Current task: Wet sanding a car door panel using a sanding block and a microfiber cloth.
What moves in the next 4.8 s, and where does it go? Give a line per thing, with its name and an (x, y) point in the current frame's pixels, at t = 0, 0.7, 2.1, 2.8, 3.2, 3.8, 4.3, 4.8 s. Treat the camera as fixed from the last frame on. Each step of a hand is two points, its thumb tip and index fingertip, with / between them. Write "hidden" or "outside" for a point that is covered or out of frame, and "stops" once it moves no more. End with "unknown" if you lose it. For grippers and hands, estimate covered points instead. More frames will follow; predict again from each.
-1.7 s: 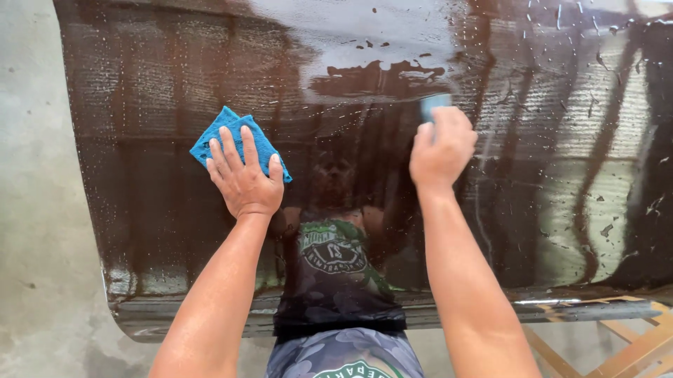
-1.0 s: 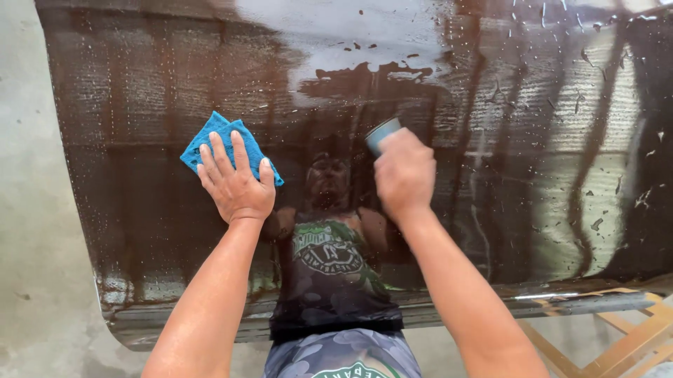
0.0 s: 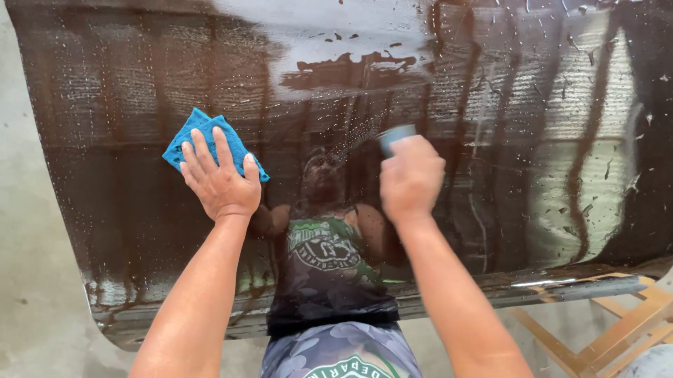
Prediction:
blue microfiber cloth: (212, 148) (210, 148) (213, 147) (350, 115) (354, 175) (214, 203) stops
gray-blue sanding block: (400, 146) (280, 195) (426, 109) (476, 187) (494, 178) (339, 191) (312, 187) (285, 186)
left hand: (250, 158)/(215, 129) (250, 159)/(215, 132) (252, 158)/(218, 129) (385, 141)/(373, 101) (373, 207)/(376, 171) (252, 212)/(221, 186) (251, 214)/(229, 181) (252, 215)/(231, 182)
right hand: (392, 156)/(392, 147) (298, 207)/(287, 198) (416, 118)/(418, 107) (463, 196)/(476, 181) (482, 187)/(496, 172) (351, 205)/(337, 200) (324, 206)/(309, 197) (299, 199)/(286, 194)

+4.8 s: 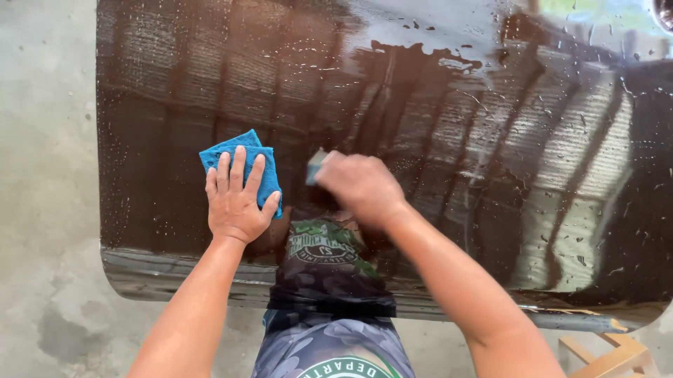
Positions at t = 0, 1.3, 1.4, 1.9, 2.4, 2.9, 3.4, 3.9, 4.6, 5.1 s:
blue microfiber cloth: (242, 171) (240, 173) (239, 173) (239, 170) (241, 165) (332, 100) (429, 164) (247, 177) (266, 225) (316, 245)
gray-blue sanding block: (323, 170) (389, 101) (300, 160) (288, 139) (399, 127) (437, 179) (509, 167) (351, 204) (385, 218) (379, 253)
left hand: (277, 194)/(262, 157) (275, 195)/(259, 158) (275, 194)/(259, 158) (275, 192)/(259, 157) (277, 187)/(256, 152) (366, 128)/(352, 85) (431, 203)/(450, 168) (277, 193)/(253, 162) (292, 251)/(290, 216) (327, 279)/(338, 245)
right hand: (336, 185)/(323, 178) (381, 117)/(380, 110) (309, 175)/(302, 168) (304, 154)/(291, 140) (397, 144)/(396, 142) (436, 195)/(434, 183) (499, 180)/(513, 162) (362, 223)/(348, 208) (385, 233)/(380, 223) (376, 267)/(385, 246)

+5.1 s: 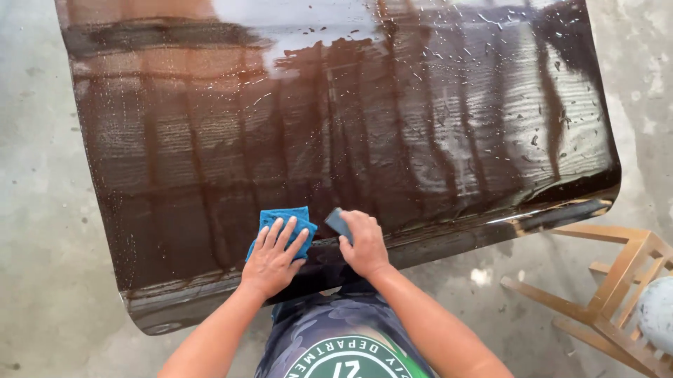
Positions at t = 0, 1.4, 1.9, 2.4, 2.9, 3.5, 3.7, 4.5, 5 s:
blue microfiber cloth: (283, 234) (444, 345) (518, 366) (636, 377) (601, 371) (529, 338) (483, 321) outside outside
gray-blue sanding block: (341, 224) (454, 352) (521, 361) (625, 374) (589, 350) (490, 306) (480, 304) (606, 372) outside
left hand: (303, 264)/(304, 229) (461, 347)/(459, 344) (534, 358)/(526, 345) (634, 376)/(626, 355) (594, 349)/(589, 344) (495, 311)/(491, 302) (481, 305)/(479, 298) (614, 372)/(607, 368) outside
right hand: (343, 238)/(342, 215) (450, 355)/(464, 359) (530, 369)/(527, 360) (630, 377)/(625, 372) (613, 377)/(597, 365) (518, 325)/(533, 333) (480, 324)/(475, 323) outside/(612, 374) outside

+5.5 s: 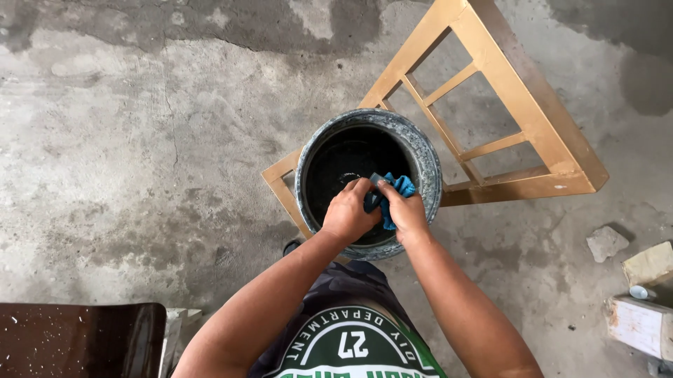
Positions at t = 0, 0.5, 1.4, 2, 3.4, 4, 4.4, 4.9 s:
blue microfiber cloth: (394, 196) (371, 195) (343, 198) outside outside outside outside outside
gray-blue sanding block: (373, 192) (345, 192) (265, 286) outside outside outside outside outside
left hand: (375, 209)/(371, 190) (352, 209)/(342, 195) (266, 285)/(261, 276) outside outside outside outside outside
right hand: (383, 183)/(382, 186) (357, 183)/(355, 183) (325, 190)/(338, 198) outside outside outside (17, 369)/outside outside

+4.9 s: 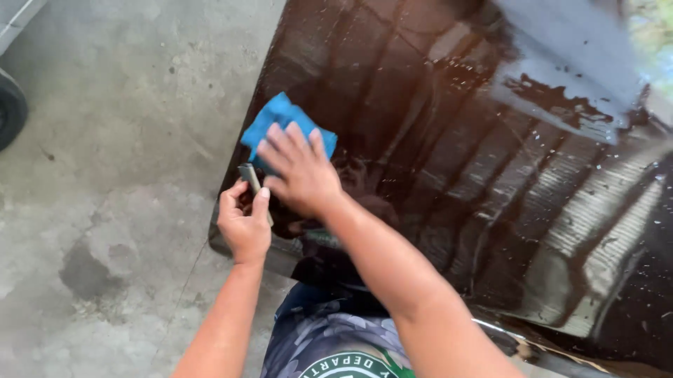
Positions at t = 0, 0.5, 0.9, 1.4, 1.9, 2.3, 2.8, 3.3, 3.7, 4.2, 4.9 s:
blue microfiber cloth: (286, 132) (502, 124) (486, 110) (500, 109) (509, 112) (501, 115) (518, 124) (528, 124) stops
gray-blue sanding block: (253, 189) (333, 124) (367, 101) (346, 32) (421, 87) (430, 103) (460, 132) (423, 31) (428, 18) (436, 11) (337, 85)
left hand: (266, 191)/(250, 183) (340, 143)/(338, 122) (364, 113)/(367, 99) (365, 58)/(365, 54) (417, 102)/(418, 99) (424, 121)/(427, 116) (447, 146)/(452, 140) (426, 50)/(430, 41) (430, 35)/(433, 27) (441, 30)/(444, 20) (342, 101)/(340, 94)
right hand: (270, 183)/(265, 144) (459, 128)/(497, 110) (441, 131)/(472, 98) (453, 122)/(494, 96) (461, 123)/(499, 98) (476, 118)/(495, 103) (493, 124)/(522, 102) (501, 122)/(538, 102) (502, 124)/(536, 104) (503, 122)/(537, 102) (493, 122)/(530, 100)

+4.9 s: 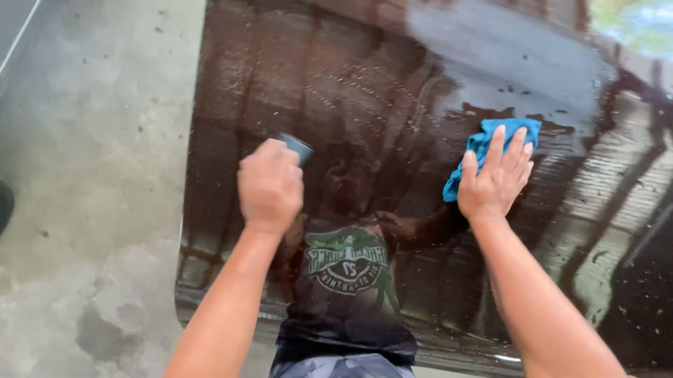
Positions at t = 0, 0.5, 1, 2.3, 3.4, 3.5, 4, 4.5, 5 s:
blue microfiber cloth: (494, 153) (230, 115) (522, 165) (531, 169) (533, 171) (530, 168) (533, 172) (365, 176) (550, 220)
gray-blue sanding block: (291, 153) (266, 221) (289, 146) (475, 207) (405, 138) (440, 220) (368, 181) (307, 202) (432, 213)
left hand: (299, 168)/(296, 161) (272, 235)/(266, 219) (302, 160)/(297, 155) (461, 201)/(465, 198) (407, 153)/(407, 149) (427, 234)/(434, 229) (365, 195)/(365, 195) (313, 220)/(312, 203) (425, 224)/(425, 222)
right hand: (463, 155)/(497, 128) (218, 142)/(209, 97) (498, 168)/(534, 147) (506, 172)/(540, 147) (508, 174)/(539, 149) (505, 171)/(537, 146) (503, 174)/(541, 151) (348, 210)/(343, 174) (526, 216)/(565, 205)

